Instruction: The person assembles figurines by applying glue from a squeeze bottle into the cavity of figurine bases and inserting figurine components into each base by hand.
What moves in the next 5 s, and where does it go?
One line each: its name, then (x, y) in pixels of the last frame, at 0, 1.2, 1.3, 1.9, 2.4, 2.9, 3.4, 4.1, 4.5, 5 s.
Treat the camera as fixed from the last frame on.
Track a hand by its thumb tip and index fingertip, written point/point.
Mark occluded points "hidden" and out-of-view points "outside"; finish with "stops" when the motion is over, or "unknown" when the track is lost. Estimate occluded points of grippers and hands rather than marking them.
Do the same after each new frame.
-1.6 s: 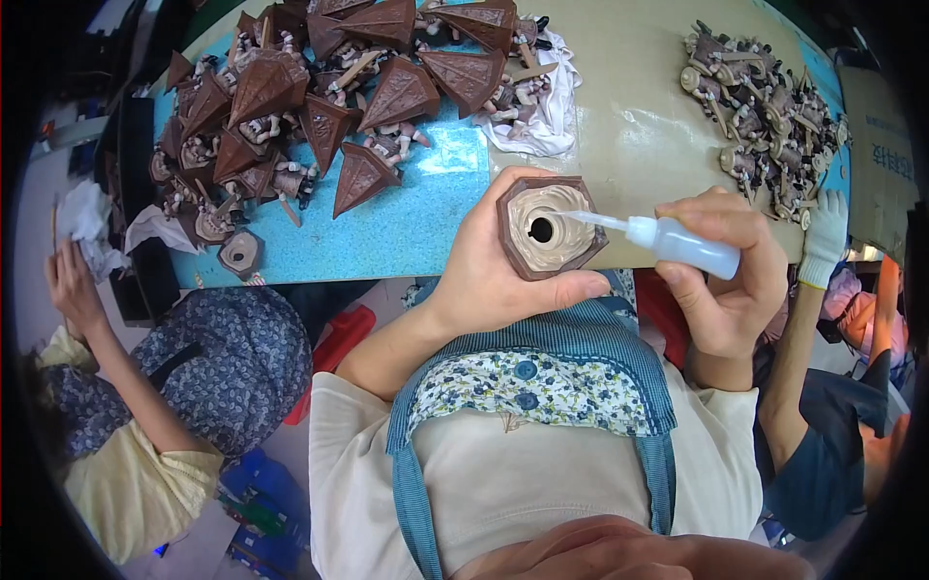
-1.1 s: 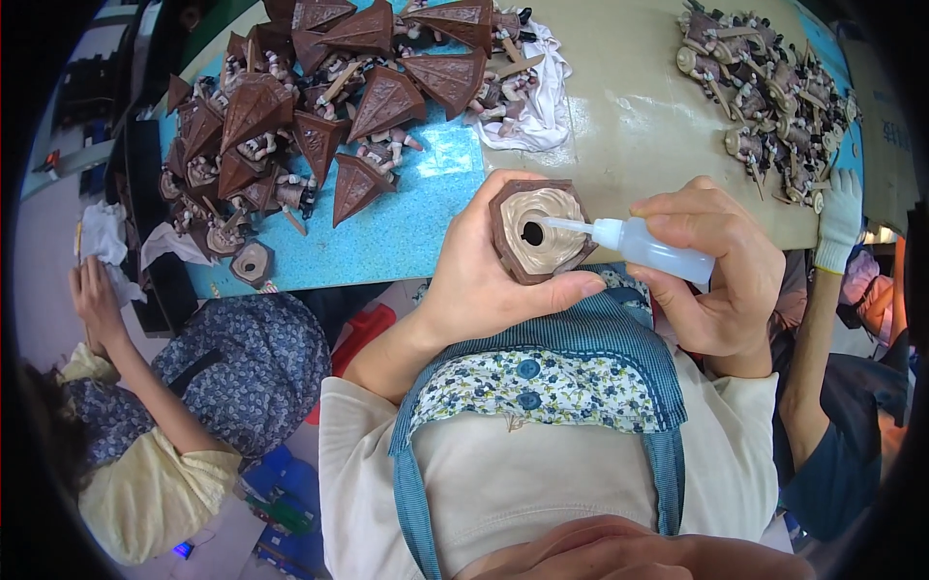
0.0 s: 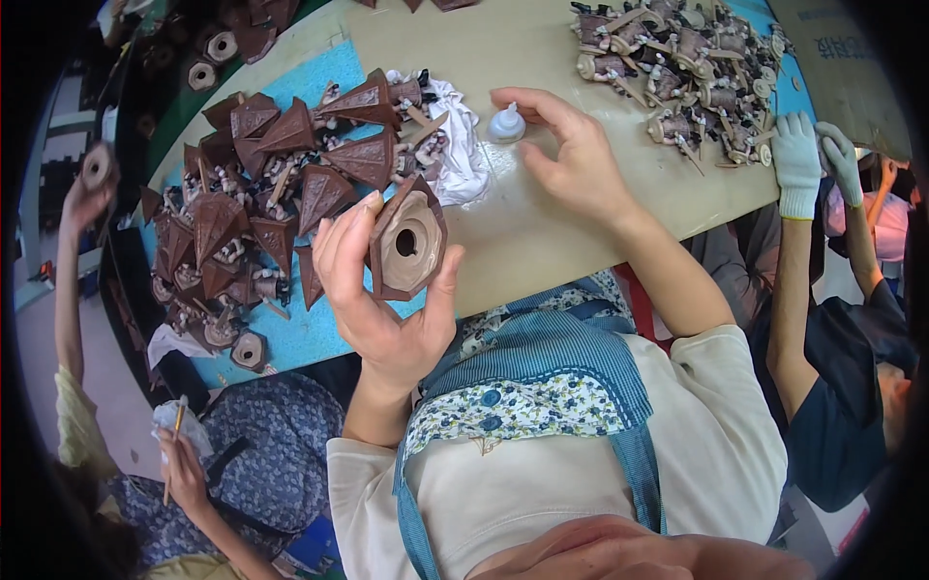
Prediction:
brown pyramid figurine base: (408, 239) (448, 229) (460, 243) (539, 257) (542, 270) (545, 264) (536, 256) (472, 292) (250, 123) (257, 120)
small warrior figurine: hidden (612, 149) (603, 173) (570, 268) (554, 290) (558, 272) (545, 250) (507, 283) (278, 162) hidden
left hand: (456, 254)/(361, 216) (472, 294)/(410, 193) (455, 297)/(428, 199) (574, 303)/(532, 215) (566, 311)/(535, 226) (576, 319)/(556, 232) (583, 291)/(535, 220) (496, 352)/(498, 258) (279, 175)/(234, 119) (282, 73)/(267, 49)
right hand: (517, 141)/(503, 103) (596, 164)/(606, 138) (590, 191)/(593, 154) (567, 280)/(549, 257) (564, 303)/(557, 281) (561, 293)/(552, 260) (529, 258)/(543, 235) (539, 319)/(507, 251) (510, 171)/(501, 93) (518, 154)/(508, 123)

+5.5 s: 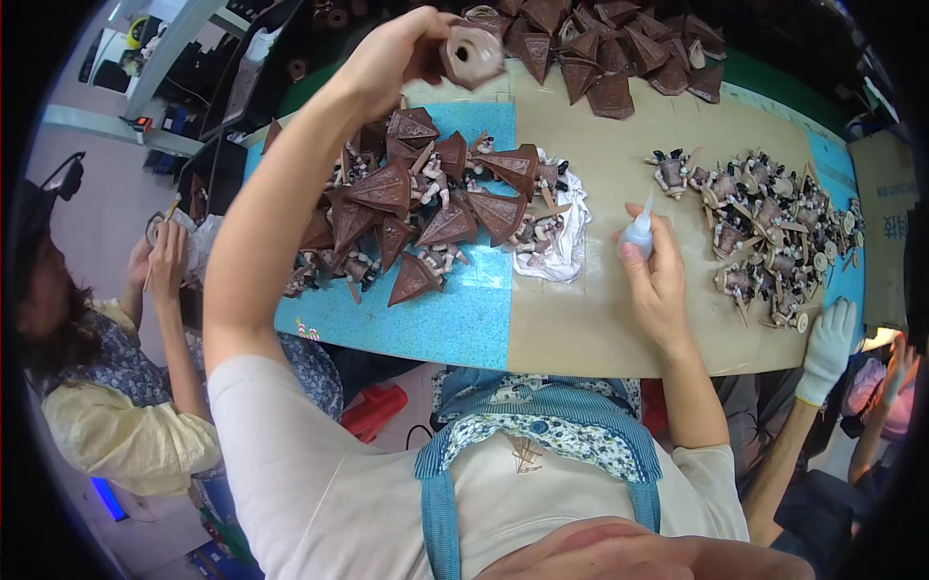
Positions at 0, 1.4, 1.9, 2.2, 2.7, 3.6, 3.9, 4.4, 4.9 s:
glue squeeze bottle: (637, 238) (604, 357) (631, 247) (603, 236) stops
brown pyramid figurine base: (467, 55) (555, 335) (524, 302) (493, 272) (495, 273) (519, 282) (550, 311) (557, 348) (592, 328)
small warrior figurine: (671, 171) (671, 171) (671, 171) (671, 171) (673, 166) (657, 310) (632, 342) (642, 314) (638, 343)
left hand: (441, 24)/(471, 34) (565, 396)/(573, 300) (536, 339)/(518, 259) (521, 313)/(483, 223) (529, 293)/(459, 244) (558, 332)/(490, 246) (591, 371)/(568, 283) (593, 394)/(569, 308) (615, 372)/(596, 284)
right hand: (626, 244)/(627, 219) (621, 366)/(628, 340) (630, 261)/(632, 224) (613, 254)/(604, 217) (677, 171)/(667, 142) (647, 328)/(663, 286) (612, 369)/(643, 325) (626, 347)/(620, 284) (627, 345)/(636, 331)

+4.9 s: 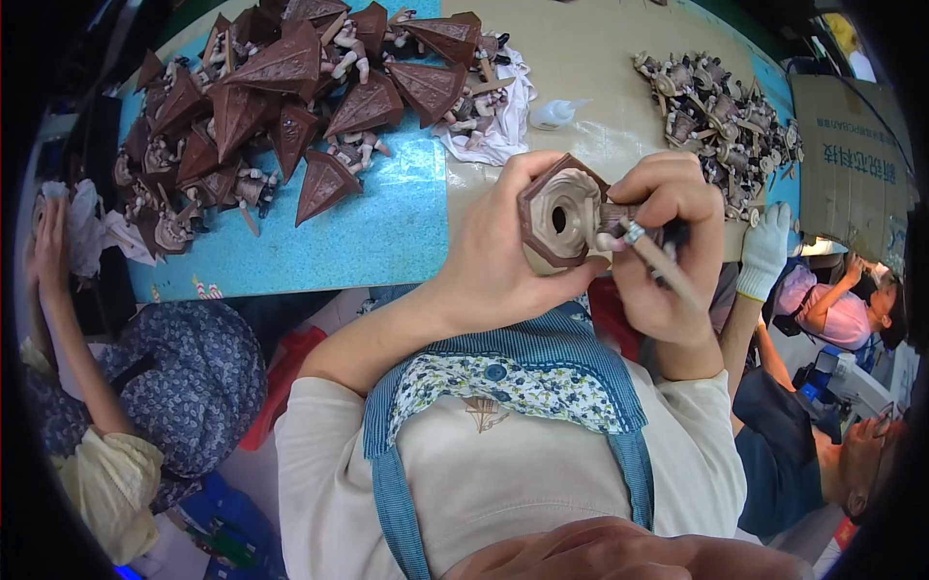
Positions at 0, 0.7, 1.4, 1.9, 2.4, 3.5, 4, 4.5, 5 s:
glue squeeze bottle: (553, 113) (553, 113) (553, 113) (553, 113) (561, 123) (672, 175) (635, 241) (634, 233) (655, 164)
brown pyramid figurine base: (562, 215) (567, 233) (546, 257) (506, 215) hidden (385, 49) stops
small warrior figurine: (624, 228) (595, 268) (592, 221) (555, 209) hidden (444, 57) stops
brown pyramid figurine base: hidden hidden hidden hidden hidden (528, 190) (530, 227) (532, 221) (520, 207)
left hand: (594, 265)/(566, 161) (591, 262)/(579, 188) (567, 331)/(598, 227) (530, 278)/(526, 158) (440, 14)/outside (553, 247)/(530, 129) (558, 294)/(539, 175) (561, 287)/(541, 174) (550, 259)/(524, 170)
right hand: (614, 231)/(640, 209) (575, 275)/(588, 254) (634, 254)/(572, 226) (615, 215)/(609, 172) (539, 139)/(547, 112) (658, 185)/(671, 144) (620, 257)/(636, 216) (623, 251)/(635, 213) (640, 184)/(655, 149)

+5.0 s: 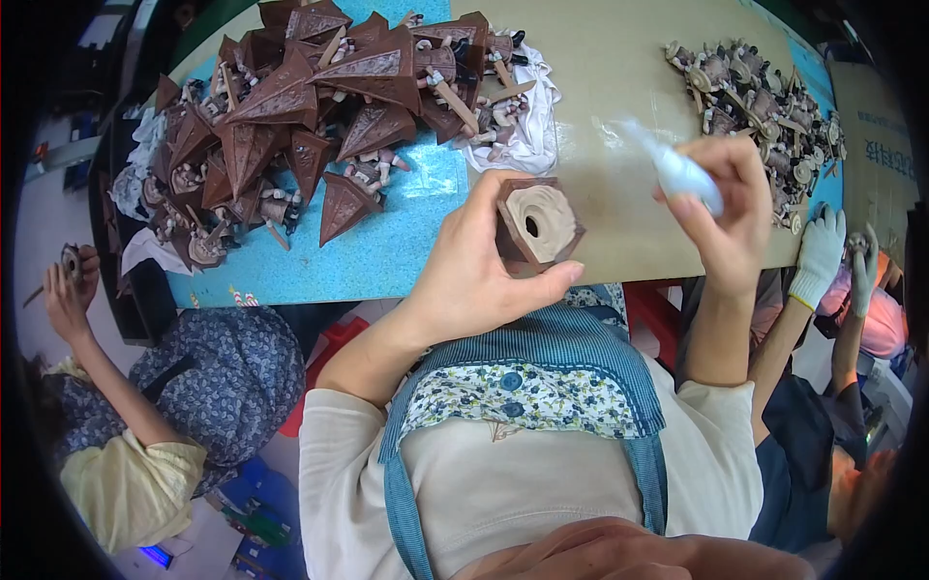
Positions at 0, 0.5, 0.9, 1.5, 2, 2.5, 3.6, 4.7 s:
glue squeeze bottle: (682, 177) (593, 85) (593, 85) (593, 85) (593, 85) (593, 85) (593, 85) (597, 96)
brown pyramid figurine base: (539, 223) (519, 206) (512, 182) (481, 203) (573, 231) (594, 257) (137, 170) hidden
small warrior figurine: hidden hidden (712, 85) (730, 146) (664, 243) (629, 296) (152, 104) hidden
left hand: (570, 278)/(543, 182) (539, 257)/(508, 138) (548, 221)/(473, 135) (572, 211)/(409, 192) (604, 308)/(583, 172) (613, 316)/(610, 212) (167, 166)/(129, 135) outside
right hand: (668, 197)/(684, 157) (623, 99)/(613, 47) (704, 86)/(709, 43) (707, 170)/(726, 125) (641, 264)/(654, 227) (624, 304)/(627, 278) (679, 157)/(701, 75) (588, 121)/(593, 88)

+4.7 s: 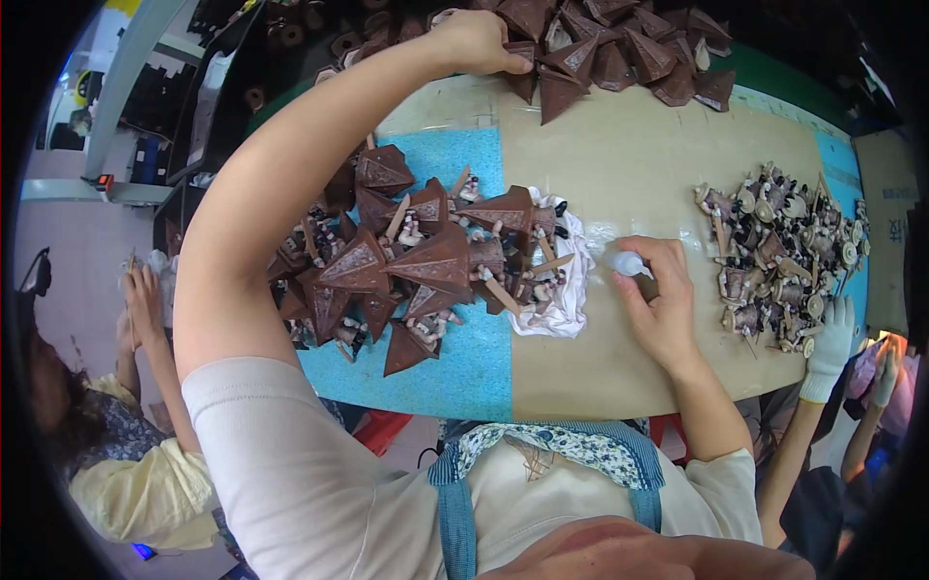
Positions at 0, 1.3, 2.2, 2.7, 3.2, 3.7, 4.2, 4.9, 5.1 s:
glue squeeze bottle: (627, 264) (624, 448) (649, 411) (613, 280) (602, 277) stops
brown pyramid figurine base: (518, 67) (546, 407) (542, 401) (522, 388) (510, 386) (456, 387) (540, 370) (557, 389) (557, 393)
small warrior figurine: (711, 203) (711, 203) (711, 203) (711, 203) (717, 198) (748, 278) (608, 380) (584, 402) (580, 402)
left hand: (516, 70)/(491, 47) (571, 446)/(561, 373) (571, 442)/(556, 377) (540, 416)/(513, 343) (551, 390)/(480, 365) (538, 377)/(399, 387) (576, 400)/(527, 329) (588, 396)/(553, 354) (584, 408)/(559, 359)
right hand: (620, 278)/(626, 249) (622, 439)/(634, 412) (639, 407)/(661, 370) (620, 290)/(615, 255) (716, 200)/(727, 177) (730, 280)/(750, 237) (606, 391)/(605, 361) (573, 411)/(568, 413) (569, 412)/(562, 408)

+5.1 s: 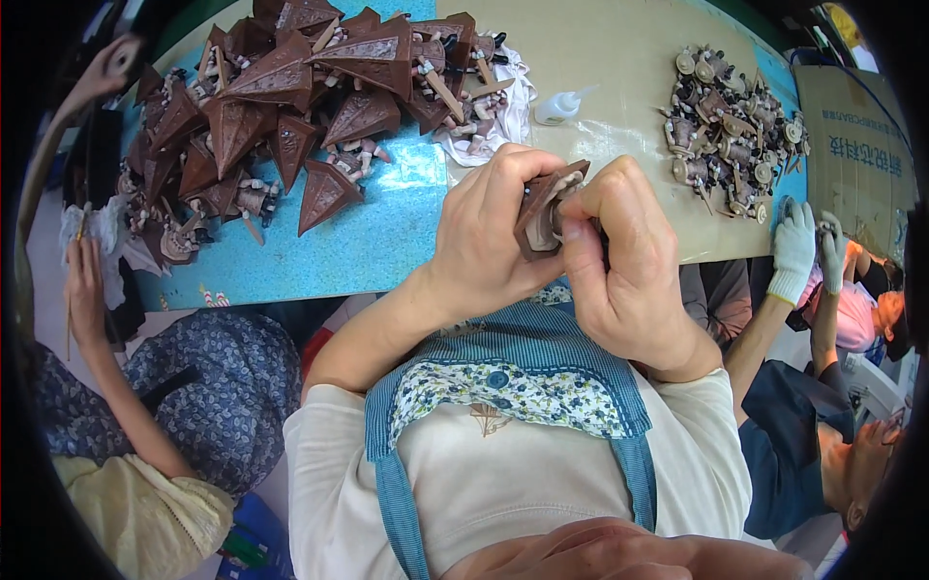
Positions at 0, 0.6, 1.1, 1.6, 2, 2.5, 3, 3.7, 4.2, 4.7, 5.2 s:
glue squeeze bottle: (559, 106) (559, 106) (559, 106) (581, 122) (610, 118) (659, 175) (634, 245) (646, 229) (597, 68) (581, 66) (581, 66)
brown pyramid figurine base: (547, 212) (517, 258) (131, 184) hidden hidden hidden hidden hidden hidden hidden hidden
small warrior figurine: (578, 217) (557, 256) hidden hidden hidden hidden hidden hidden hidden hidden hidden
brown pyramid figurine base: hidden hidden hidden outside outside (540, 193) (532, 227) (533, 229) (533, 226) (544, 192) (529, 189)
left hand: (573, 234)/(553, 162) (518, 306)/(549, 210) (138, 168)/(118, 171) outside outside (563, 240)/(521, 146) (558, 285)/(540, 180) (565, 279)/(543, 191) (563, 263)/(541, 171) (559, 234)/(520, 141) (565, 218)/(510, 145)
right hand: (573, 223)/(571, 213) (585, 259)/(544, 233) (575, 156)/(592, 80) (566, 138)/(568, 110) (587, 133)/(591, 101) (644, 191)/(658, 135) (622, 258)/(634, 220) (631, 240)/(647, 204) (582, 86)/(585, 49) (694, 62)/(691, 41) (643, 98)/(641, 83)

